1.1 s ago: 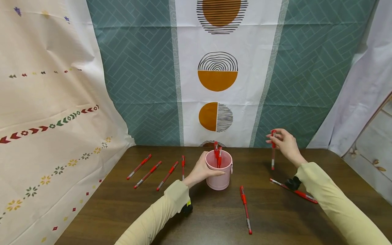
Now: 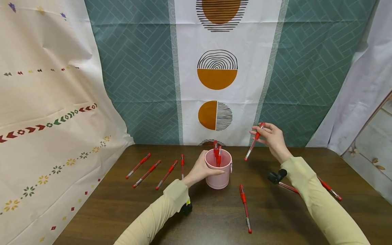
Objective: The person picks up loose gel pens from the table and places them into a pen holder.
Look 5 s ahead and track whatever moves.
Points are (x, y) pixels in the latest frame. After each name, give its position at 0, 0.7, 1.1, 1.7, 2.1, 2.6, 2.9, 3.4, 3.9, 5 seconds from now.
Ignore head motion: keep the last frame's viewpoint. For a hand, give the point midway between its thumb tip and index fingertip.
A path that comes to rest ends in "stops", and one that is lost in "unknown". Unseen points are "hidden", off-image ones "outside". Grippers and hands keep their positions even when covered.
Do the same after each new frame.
red gel pen: (254, 142) (241, 139) (237, 139) (230, 143) (226, 147) (224, 150) (223, 152) (223, 154) stops
right hand: (256, 126) (244, 123) (239, 123) (231, 127) (226, 131) (222, 137) (221, 141) (220, 145) (219, 147) (225, 141)

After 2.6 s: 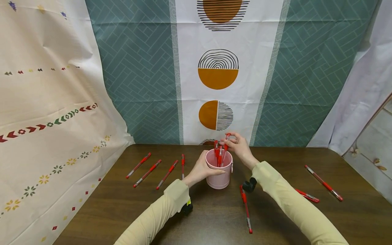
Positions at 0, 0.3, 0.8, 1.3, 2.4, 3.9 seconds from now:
right hand: (223, 137) (221, 141) (220, 145) (220, 147) (226, 141) (264, 140)

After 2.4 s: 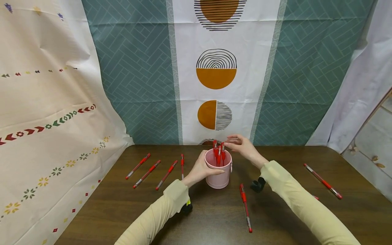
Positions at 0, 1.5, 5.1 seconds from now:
right hand: (225, 141) (263, 139) unknown

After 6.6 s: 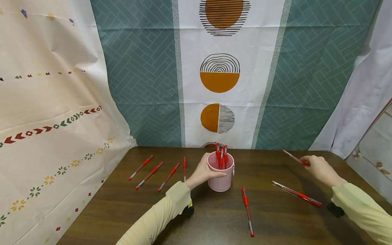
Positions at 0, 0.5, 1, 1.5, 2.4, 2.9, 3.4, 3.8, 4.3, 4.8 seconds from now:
red gel pen: (300, 161) (291, 157) (282, 153) (275, 150) (261, 146) (256, 143) (246, 144) (243, 149) (240, 151) (238, 149)
right hand: (301, 166) (293, 161) (283, 156) (276, 152) (266, 146) (262, 139) (248, 139) (244, 142) (241, 143) (236, 140)

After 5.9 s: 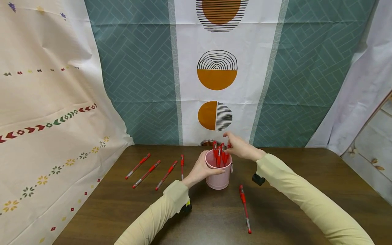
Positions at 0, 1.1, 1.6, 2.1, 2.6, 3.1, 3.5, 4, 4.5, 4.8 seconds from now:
right hand: (222, 144) (229, 143) (238, 144) (245, 153) (245, 169) (243, 183) (242, 191) (240, 196) stops

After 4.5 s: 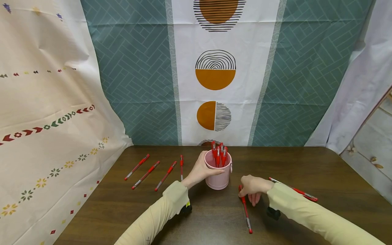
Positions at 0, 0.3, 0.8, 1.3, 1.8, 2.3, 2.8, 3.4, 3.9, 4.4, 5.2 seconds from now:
red gel pen: (246, 210) (250, 207) (250, 198) (252, 191) (253, 184) (254, 178) (255, 167) (255, 156) (252, 150) (249, 140) (243, 135)
right hand: (241, 198) (239, 196) (239, 189) (238, 182) (240, 175) (241, 168) (243, 156) (245, 145) (244, 138) (242, 129) (239, 124)

